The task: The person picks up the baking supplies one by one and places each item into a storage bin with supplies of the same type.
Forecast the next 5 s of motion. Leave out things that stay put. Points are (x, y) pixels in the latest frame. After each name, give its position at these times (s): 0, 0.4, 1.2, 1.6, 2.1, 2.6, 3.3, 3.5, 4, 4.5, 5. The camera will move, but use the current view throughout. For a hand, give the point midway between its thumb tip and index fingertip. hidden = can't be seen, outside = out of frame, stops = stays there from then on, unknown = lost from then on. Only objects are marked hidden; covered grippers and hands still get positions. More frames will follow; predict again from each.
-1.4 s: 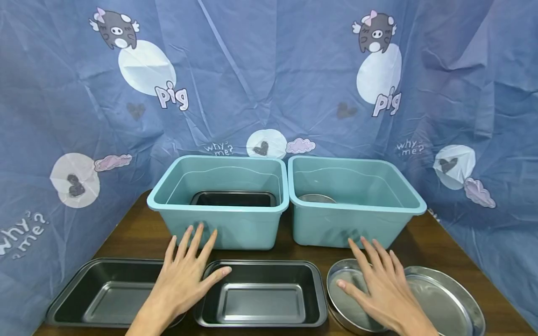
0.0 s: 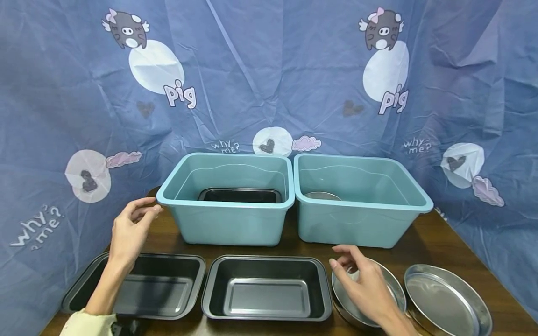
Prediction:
right hand: (326, 250) (318, 251) (306, 254) (297, 251) (278, 252) (259, 260) (239, 275) (232, 283) (213, 299) (202, 312) (198, 314)

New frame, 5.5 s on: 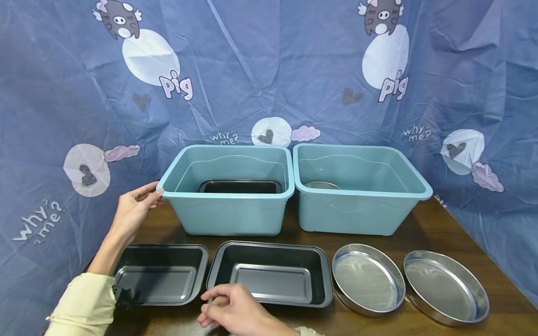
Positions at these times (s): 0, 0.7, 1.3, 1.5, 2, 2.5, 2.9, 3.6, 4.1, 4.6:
dark rectangular loaf pan: (140, 274) (140, 274) (140, 274) (140, 274) (140, 274) (140, 274) (140, 276) (150, 274) (153, 277) (160, 276)
dark rectangular loaf pan: (270, 273) (271, 272) (272, 270) (273, 270) (273, 269) (275, 268) (279, 267) stops
right hand: (203, 299) (201, 291) (198, 288) (198, 285) (198, 281) (195, 283) (195, 284) (204, 271) (211, 271) (216, 267)

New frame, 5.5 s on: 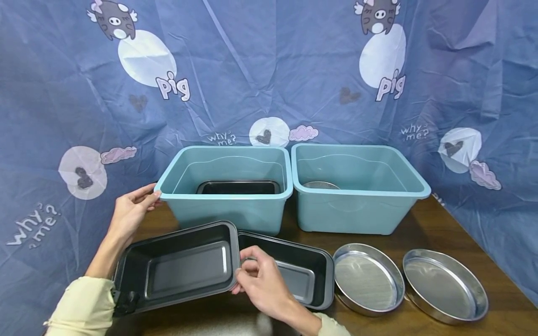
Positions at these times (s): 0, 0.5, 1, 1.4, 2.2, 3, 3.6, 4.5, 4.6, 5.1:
dark rectangular loaf pan: (178, 266) (188, 264) (199, 262) (205, 256) (223, 247) (237, 235) (241, 224) (248, 194) (248, 192) (249, 183)
right hand: (234, 261) (246, 259) (253, 257) (261, 255) (284, 249) (299, 241) (305, 232) (312, 208) (311, 206) (309, 198)

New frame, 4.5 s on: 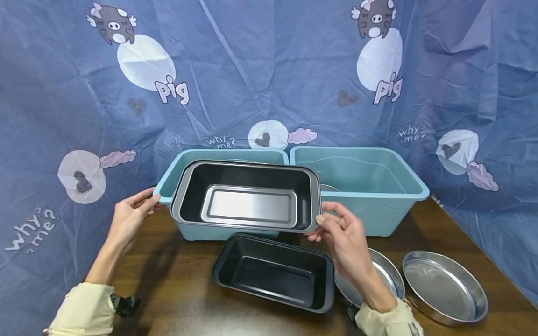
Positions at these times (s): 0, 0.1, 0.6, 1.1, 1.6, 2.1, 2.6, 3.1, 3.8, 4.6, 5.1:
dark rectangular loaf pan: (247, 196) (248, 194) (249, 185) (247, 177) (245, 173) (245, 171) (241, 170) (240, 170) stops
right hand: (312, 210) (311, 208) (309, 200) (305, 192) (301, 187) (298, 184) (294, 182) (291, 180) (289, 178) (286, 177) (281, 175)

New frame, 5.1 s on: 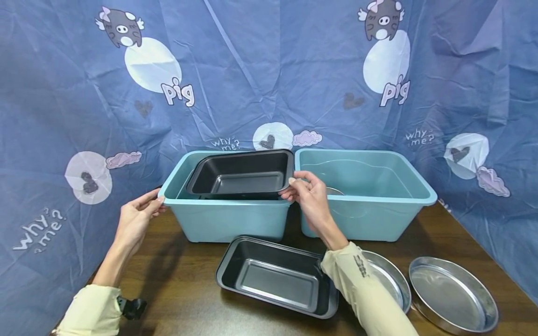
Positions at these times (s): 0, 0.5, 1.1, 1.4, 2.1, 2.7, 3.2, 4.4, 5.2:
dark rectangular loaf pan: (242, 175) (246, 182) (240, 193) stops
right hand: (286, 177) (278, 176) (283, 178) (287, 184) (300, 204) (310, 221) (317, 230) (333, 264) (333, 289)

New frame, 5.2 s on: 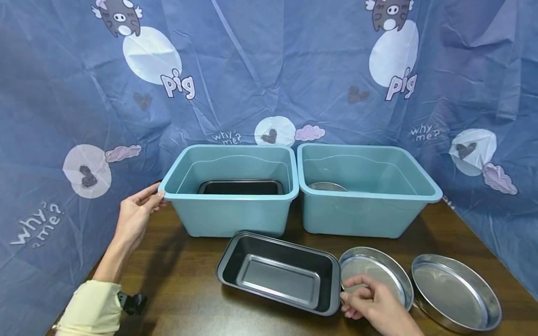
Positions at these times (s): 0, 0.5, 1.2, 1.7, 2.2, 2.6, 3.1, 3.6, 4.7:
dark rectangular loaf pan: (280, 272) (280, 272) (280, 272) (280, 272) (279, 274) (282, 274) (285, 273) (285, 272) (288, 262)
right hand: (335, 286) (331, 292) (329, 293) (331, 291) (332, 287) (336, 280) (339, 274) (340, 272) (347, 262)

